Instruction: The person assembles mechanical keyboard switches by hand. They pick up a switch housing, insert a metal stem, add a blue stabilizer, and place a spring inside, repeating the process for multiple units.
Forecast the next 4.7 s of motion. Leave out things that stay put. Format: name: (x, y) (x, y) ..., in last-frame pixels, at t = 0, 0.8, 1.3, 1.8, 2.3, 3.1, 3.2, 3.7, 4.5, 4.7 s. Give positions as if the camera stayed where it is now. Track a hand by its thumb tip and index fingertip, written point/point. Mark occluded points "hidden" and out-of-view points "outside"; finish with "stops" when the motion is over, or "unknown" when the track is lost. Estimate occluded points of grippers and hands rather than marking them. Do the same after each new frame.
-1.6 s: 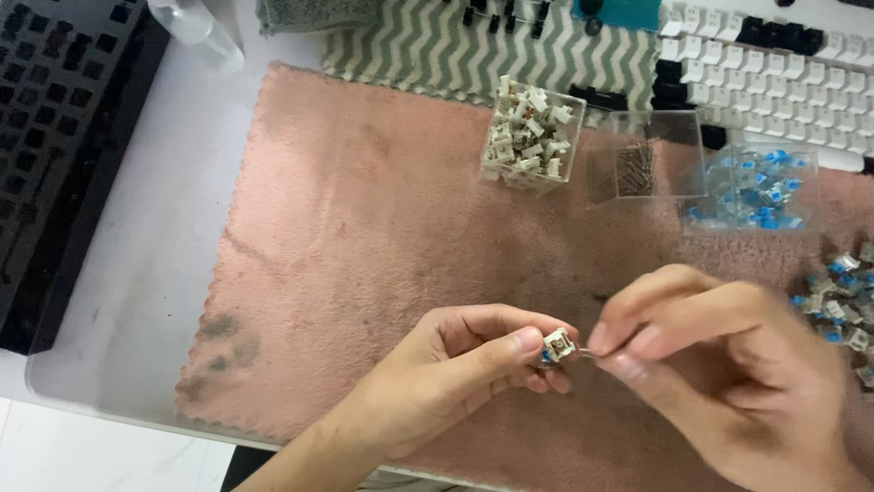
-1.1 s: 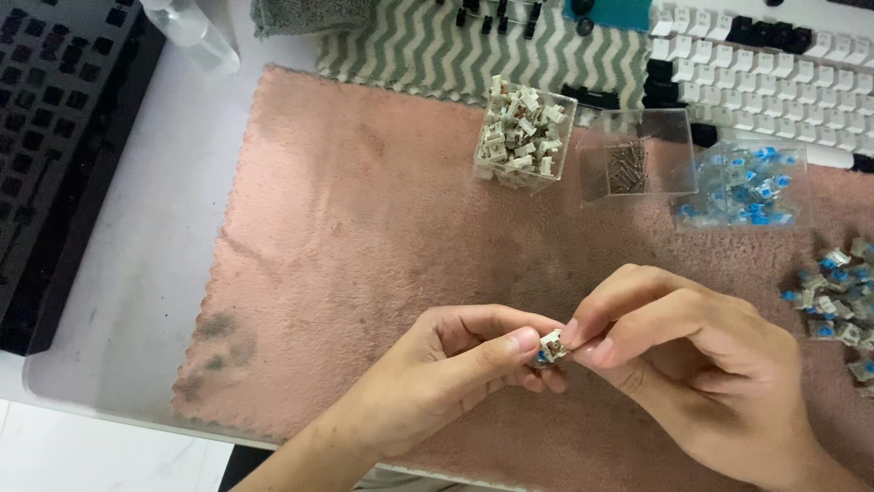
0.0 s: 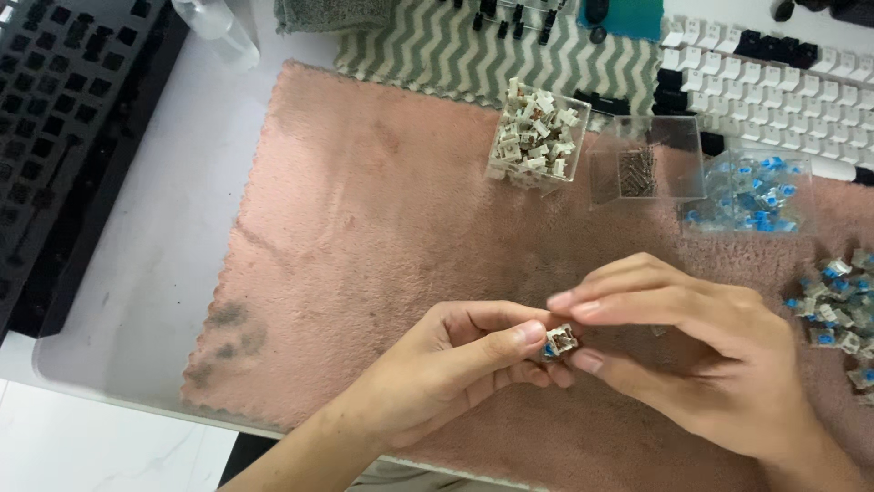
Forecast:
white switch bottom housing: (561, 340) (609, 341) (603, 349) (610, 357) (606, 376) (590, 388) (590, 387) (583, 396) (572, 404) (565, 377)
blue stem in clear switch top: (549, 351) (530, 315) (564, 352) (575, 367) (576, 381) (573, 393) (570, 390) (562, 393) (560, 405) (548, 376)
small metal spring: (563, 342) (609, 343) (600, 350) (592, 356) (590, 374) (579, 387) (578, 386) (575, 394) hidden hidden
left hand: (535, 336)/(569, 331) (527, 340)/(541, 294) (567, 388)/(577, 346) (583, 405)/(592, 357) (589, 403)/(604, 368) (591, 420)/(588, 381) (591, 428)/(590, 379) (583, 431)/(589, 390) (585, 455)/(586, 411) (583, 402)/(572, 366)
right hand: (577, 360)/(576, 316) (602, 365)/(631, 326) (606, 375)/(614, 346) (601, 374)/(609, 346) (610, 408)/(628, 374) (616, 398)/(606, 389) (616, 401)/(608, 387) (621, 404)/(593, 382) (584, 407)/(572, 394) (609, 371)/(598, 324)

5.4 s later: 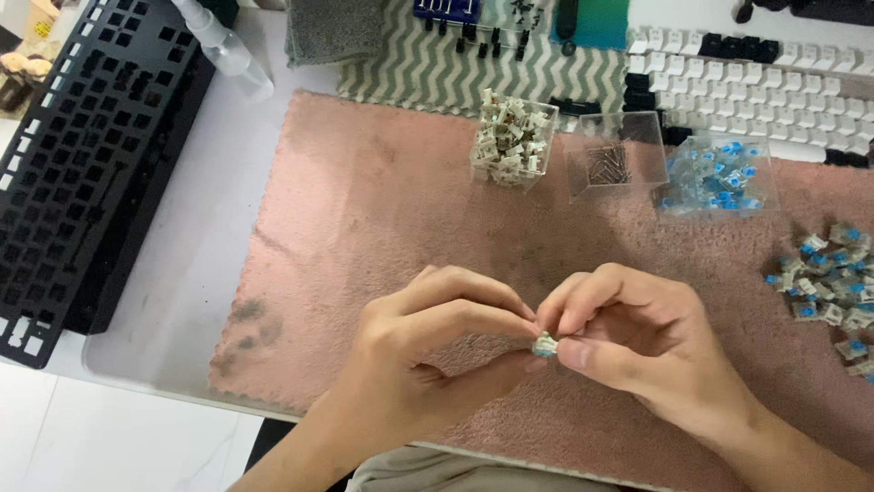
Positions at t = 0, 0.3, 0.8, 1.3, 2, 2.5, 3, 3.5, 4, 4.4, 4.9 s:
white switch bottom housing: (545, 343) (544, 344) (548, 333) (543, 339) (694, 300) hidden hidden hidden hidden hidden hidden
left hand: (538, 358)/(531, 339) (542, 356)/(532, 343) (541, 356)/(534, 328) (540, 351)/(530, 336) (521, 331)/(537, 317) (544, 335)/(549, 333) (539, 348)/(546, 344) (556, 364)/(563, 355) (557, 363)/(565, 358) (553, 359)/(565, 351) (554, 336)/(560, 330)
right hand: (562, 345)/(568, 337) (561, 343)/(563, 338) (562, 341)/(566, 319) (566, 350)/(552, 331) (696, 313)/(693, 289) (873, 301)/(863, 278) (664, 302)/(653, 284) (784, 158)/(760, 146) (710, 156)/(700, 169) (741, 153)/(728, 172) outside/(854, 139)

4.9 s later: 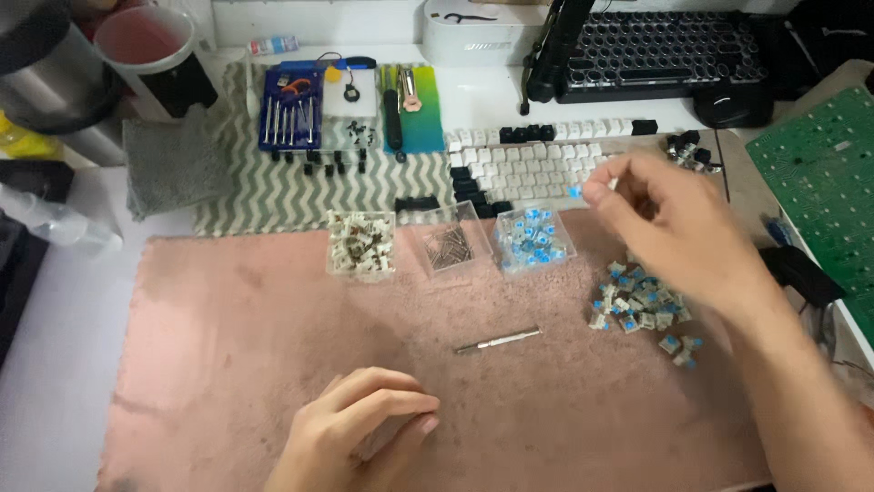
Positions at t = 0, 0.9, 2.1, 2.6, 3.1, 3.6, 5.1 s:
clear switch top housing: hidden hidden (497, 323) (504, 325) (499, 323) (492, 327) (483, 335)
blue switch stem: (575, 191) (452, 309) (445, 311) (463, 323) (466, 322) (470, 329) (474, 336)
left hand: (429, 416)/(431, 408) (453, 322)/(458, 304) (452, 315)/(467, 302) (466, 343)/(469, 320) (463, 339)/(467, 309) (466, 346)/(466, 320) (466, 347)/(471, 307)
right hand: (597, 189)/(591, 202) (525, 331)/(516, 342) (496, 342)/(491, 315) (489, 336)/(515, 304) (495, 338)/(521, 302) (488, 338)/(505, 316) (486, 349)/(493, 325)

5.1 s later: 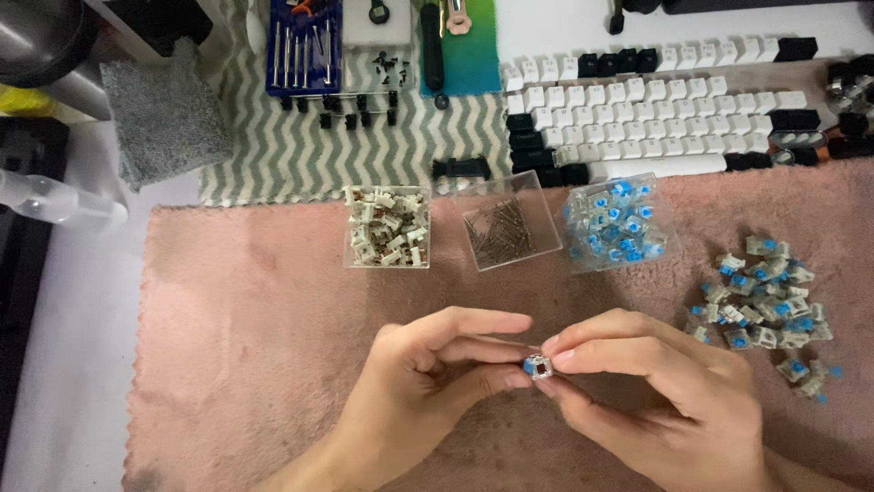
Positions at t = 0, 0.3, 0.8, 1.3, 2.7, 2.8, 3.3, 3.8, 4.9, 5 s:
clear switch top housing: (541, 366) (536, 368) (525, 365) (529, 366) (510, 345) stops
blue switch stem: (529, 366) (525, 369) (518, 365) (521, 365) (483, 346) (480, 348) (475, 336) (481, 336) (470, 329) (470, 328)
left hand: (517, 379)/(526, 325) (516, 379)/(520, 322) (509, 372)/(512, 317) (518, 378)/(516, 360) (485, 359)/(489, 345) (484, 360)/(488, 347) (475, 350)/(485, 328) (479, 345)/(487, 316) (469, 337)/(479, 324) (469, 338)/(479, 324)
right hand: (544, 385)/(557, 363) (544, 389)/(547, 374) (553, 395)/(532, 377) (541, 392)/(537, 376) (532, 215)/(545, 228) (553, 200)/(546, 220) (522, 226)/(503, 230) (531, 219)/(541, 233) (556, 227)/(528, 207) (548, 230)/(537, 229)

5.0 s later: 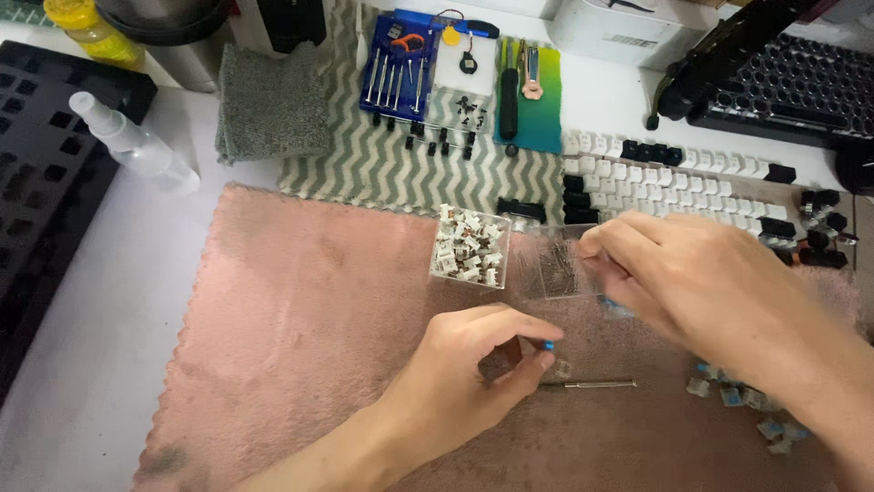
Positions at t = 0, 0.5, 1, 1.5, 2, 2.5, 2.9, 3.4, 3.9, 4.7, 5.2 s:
blue switch stem: (549, 346) (547, 331) hidden hidden hidden hidden (559, 353) (552, 367) (550, 361) (477, 473) (477, 473)
small metal spring: (574, 247) (568, 329) (564, 340) (555, 330) (557, 327) (562, 331) (585, 344) (575, 355) (572, 352) hidden hidden
left hand: (547, 354)/(560, 343) (549, 346)/(563, 322) (553, 347)/(562, 341) (547, 340)/(553, 335) (546, 339)/(565, 347) (555, 341)/(566, 335) (563, 364)/(568, 342) (567, 376)/(561, 352) (566, 378)/(559, 348) (572, 373)/(578, 354) (509, 297)/(518, 276)
right hand: (608, 276)/(600, 273) (591, 338)/(588, 335) (604, 345)/(588, 338) (572, 348)/(563, 330) (582, 340)/(560, 320) (593, 317)/(574, 285) (605, 339)/(598, 335) (595, 367)/(581, 350) (593, 366)/(579, 349) (573, 364)/(574, 349) (586, 333)/(582, 324)

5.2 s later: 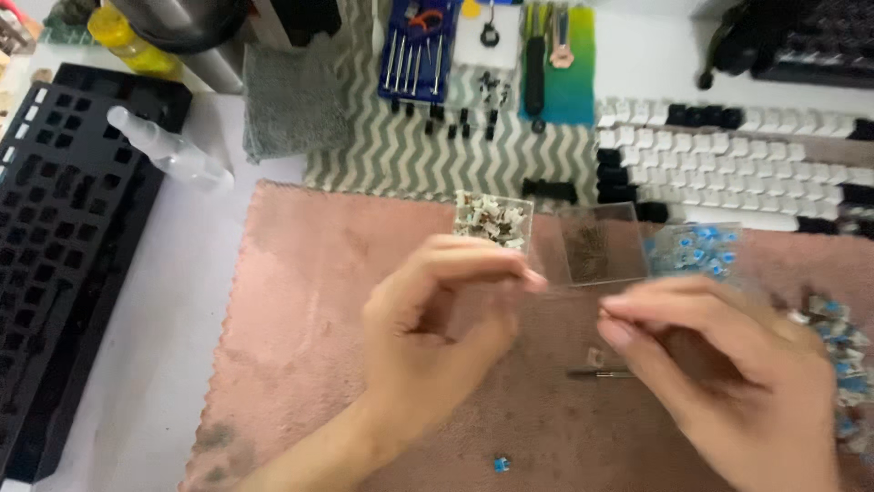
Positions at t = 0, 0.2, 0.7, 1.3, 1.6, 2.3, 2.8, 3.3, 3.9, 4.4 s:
small metal spring: hidden hidden hidden (576, 344) (590, 348) (601, 362) (592, 369) hidden hidden hidden
white switch bottom housing: hidden hidden (488, 240) (621, 318) (611, 364) (596, 370) (599, 371) (595, 364) (578, 325) (567, 320)
left hand: (516, 289)/(523, 268) (473, 254)/(454, 218) (454, 235)/(440, 208) (579, 358)/(576, 332) (585, 363)/(580, 348) (596, 391)/(590, 373) (594, 386)/(591, 375) (591, 380)/(596, 364) (570, 346)/(569, 328) (564, 339)/(564, 322)
right hand: (609, 324)/(605, 315) (551, 258)/(530, 236) (502, 251)/(512, 259) (642, 307)/(596, 297) (633, 365)/(591, 349) (624, 372)/(579, 359) (618, 377)/(576, 358) (605, 361)/(593, 357) (624, 363)/(609, 358) (549, 485)/(522, 468)

